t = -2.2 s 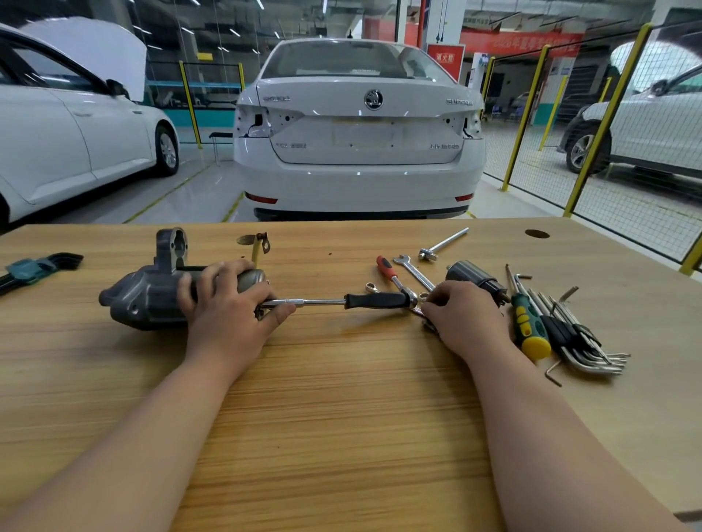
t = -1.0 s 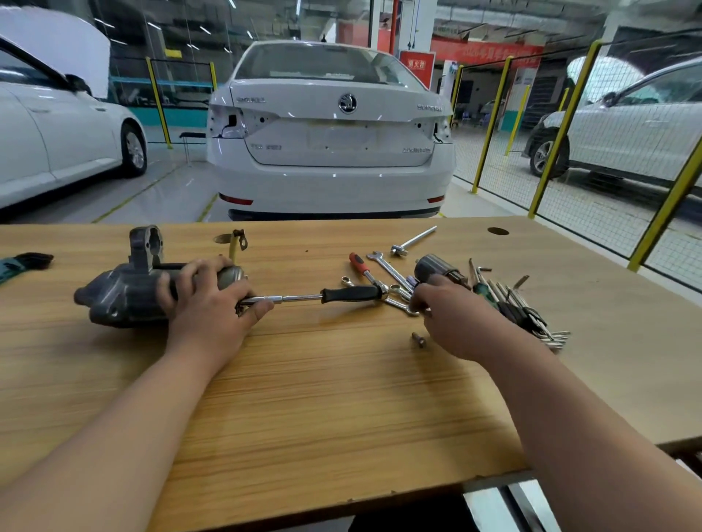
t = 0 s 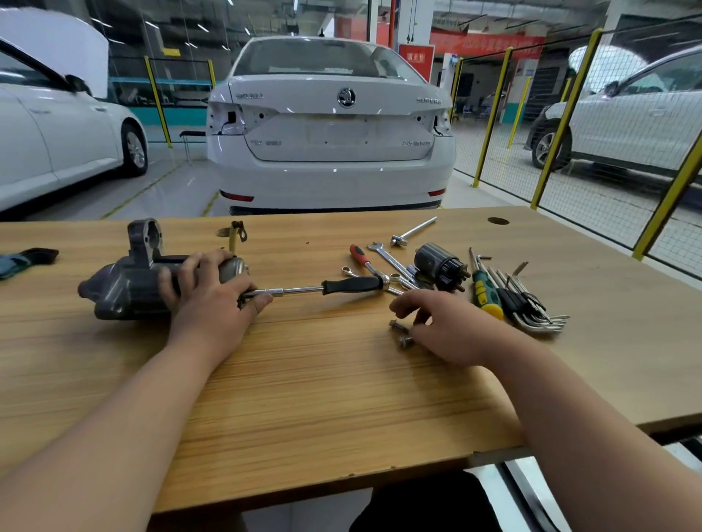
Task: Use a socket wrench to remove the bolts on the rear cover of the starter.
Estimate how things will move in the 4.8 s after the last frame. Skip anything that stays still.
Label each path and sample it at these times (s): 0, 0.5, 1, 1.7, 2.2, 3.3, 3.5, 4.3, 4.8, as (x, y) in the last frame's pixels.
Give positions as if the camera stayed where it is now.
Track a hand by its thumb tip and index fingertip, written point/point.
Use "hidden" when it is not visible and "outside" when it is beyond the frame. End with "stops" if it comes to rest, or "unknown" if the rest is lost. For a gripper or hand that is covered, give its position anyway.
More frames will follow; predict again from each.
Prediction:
red-handled socket wrench with black-grip extension: (348, 285) (348, 285) (345, 283) (345, 281) (344, 281) (344, 281) (344, 281) (343, 281) (350, 263)
left hand: (269, 291)/(256, 292) (268, 294)/(256, 294) (266, 288)/(255, 294) (265, 290)/(254, 293) (266, 289)/(253, 293) (266, 291)/(253, 295) (266, 288)/(254, 293) (263, 283)/(256, 273) (268, 282)/(243, 244)
right hand: (407, 330)/(383, 307) (383, 315)/(376, 304) (394, 274)/(390, 264) (391, 270)/(391, 261) (406, 274)/(404, 266) (393, 269)/(394, 271) (410, 245)/(400, 246) (373, 249)/(376, 249) (386, 229)/(396, 220)

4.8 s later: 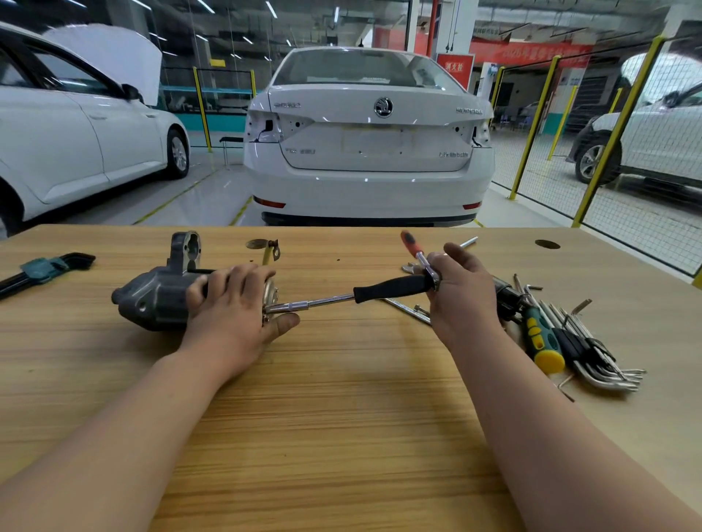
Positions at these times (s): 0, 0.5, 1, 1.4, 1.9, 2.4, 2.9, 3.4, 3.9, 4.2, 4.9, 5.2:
gray starter motor: (189, 296) (188, 296) (178, 315) (176, 315) (180, 312) stops
red-handled socket wrench with black-grip extension: (385, 290) (389, 313) (397, 317) (397, 322) (397, 321) (395, 308) (399, 314) (398, 316) (397, 307) (400, 312) stops
left hand: (297, 308)/(273, 263) (289, 319)/(268, 260) (303, 327)/(268, 271) (302, 312)/(267, 275) (300, 322)/(268, 278) (304, 316)/(268, 274) (304, 320)/(265, 274) (307, 324)/(266, 272) (308, 313)/(264, 271) (307, 319)/(264, 270) (296, 318)/(266, 267) (299, 318)/(268, 267)
right hand: (428, 255)/(440, 246) (416, 278)/(409, 281) (416, 318)/(411, 295) (419, 318)/(411, 298) (431, 288)/(411, 308) (428, 316)/(408, 286) (435, 294)/(427, 300) (431, 297)/(422, 299) (434, 313)/(425, 293) (436, 295)/(428, 299) (421, 323)/(426, 309) (420, 320)/(422, 304)

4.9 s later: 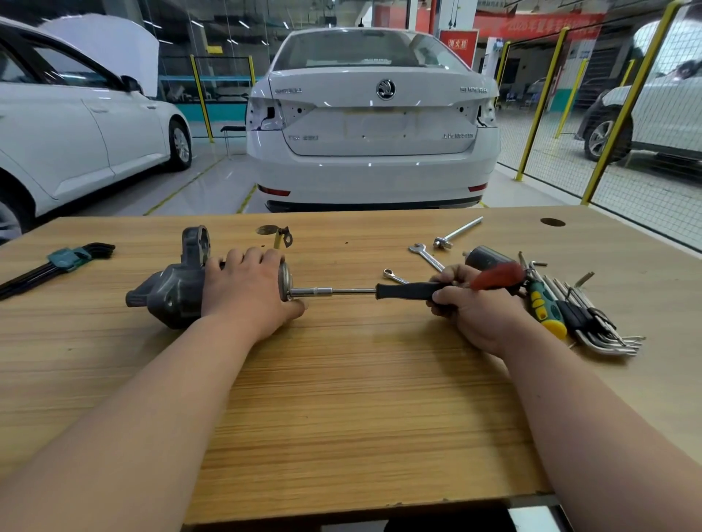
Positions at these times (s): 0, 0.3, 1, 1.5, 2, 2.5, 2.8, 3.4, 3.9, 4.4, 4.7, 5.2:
left hand: (310, 297)/(280, 250) (313, 297)/(281, 250) (317, 275)/(280, 252) (320, 288)/(281, 253) (319, 289)/(281, 254) (319, 290)/(280, 253) (316, 295)/(279, 253) (321, 304)/(279, 248) (319, 305)/(280, 253) (322, 304)/(281, 254) (326, 314)/(280, 253) (314, 316)/(293, 262)
right hand: (429, 299)/(434, 284) (428, 296)/(430, 280) (429, 262)/(424, 279) (433, 296)/(425, 274) (436, 283)/(432, 287) (441, 264)/(426, 283) (432, 259)/(417, 288) (427, 292)/(422, 276) (428, 270)/(422, 283) (424, 283)/(419, 273) (431, 285)/(425, 268) (432, 273)/(425, 276)

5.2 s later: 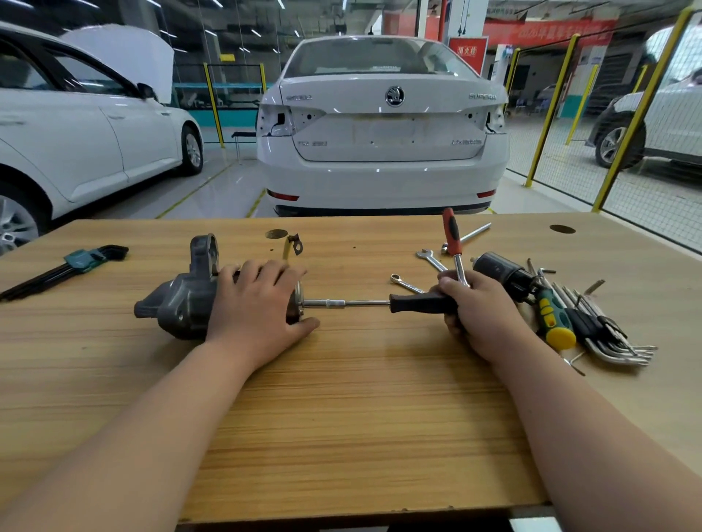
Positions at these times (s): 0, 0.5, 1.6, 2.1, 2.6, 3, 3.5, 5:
gray starter motor: (213, 302) (229, 292) (234, 288) stops
red-handled socket wrench with black-grip extension: (419, 303) (428, 295) (429, 293) (429, 298) (429, 297) (426, 293) (429, 291) (432, 293)
left hand: (321, 319)/(301, 265) (333, 308)/(317, 267) (336, 279)/(331, 280) (335, 282)/(331, 288) (341, 291)/(339, 292) (346, 287)/(336, 288) (347, 283)/(331, 288) (347, 253)/(317, 259)
right hand: (439, 278)/(432, 281) (447, 289)/(444, 265) (466, 274)/(451, 259) (464, 284)/(451, 276) (458, 270)/(452, 270) (461, 294)/(447, 276) (461, 261)/(455, 283) (454, 271)/(449, 271)

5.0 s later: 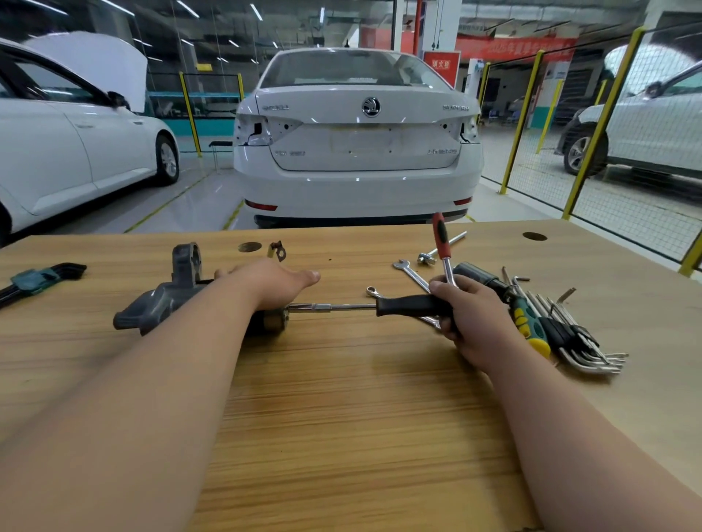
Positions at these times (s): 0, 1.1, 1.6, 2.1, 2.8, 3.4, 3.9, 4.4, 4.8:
left hand: (319, 268)/(289, 274) (317, 308)/(308, 310) (321, 309)/(310, 316) (318, 314)/(308, 315) (290, 268)/(293, 250) (303, 324)/(283, 281) (298, 322)/(294, 302) (294, 315)/(292, 307) (294, 316)/(290, 309)
right hand: (429, 283)/(424, 284) (424, 293)/(420, 288) (428, 304)/(418, 285) (435, 279)/(422, 293) (423, 297)/(422, 282) (435, 277)/(425, 290) (425, 287)/(424, 283) (425, 294)/(425, 278) (440, 270)/(423, 289)

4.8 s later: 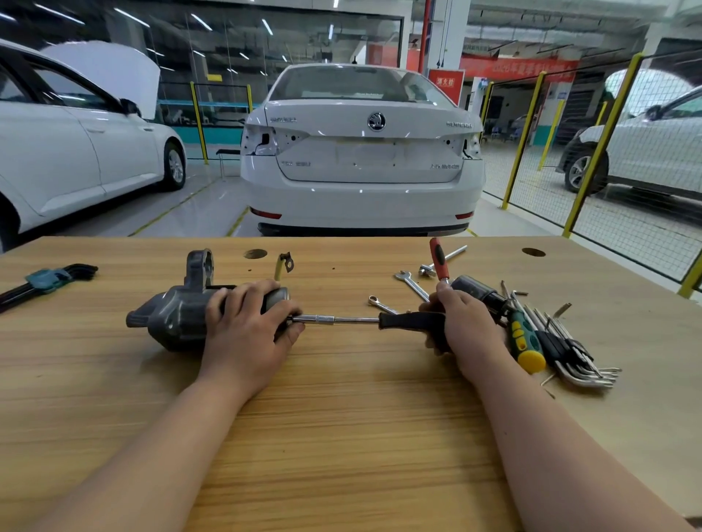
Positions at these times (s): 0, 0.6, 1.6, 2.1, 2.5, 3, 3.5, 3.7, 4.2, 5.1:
right hand: (440, 282)/(423, 300) (422, 300)/(419, 297) (430, 290)/(420, 300) (439, 296)/(419, 309) (434, 299)/(418, 298) (436, 328)/(416, 298) (439, 320)/(426, 305) (436, 305)/(425, 307) (431, 293)/(425, 310) (431, 286)/(421, 314)

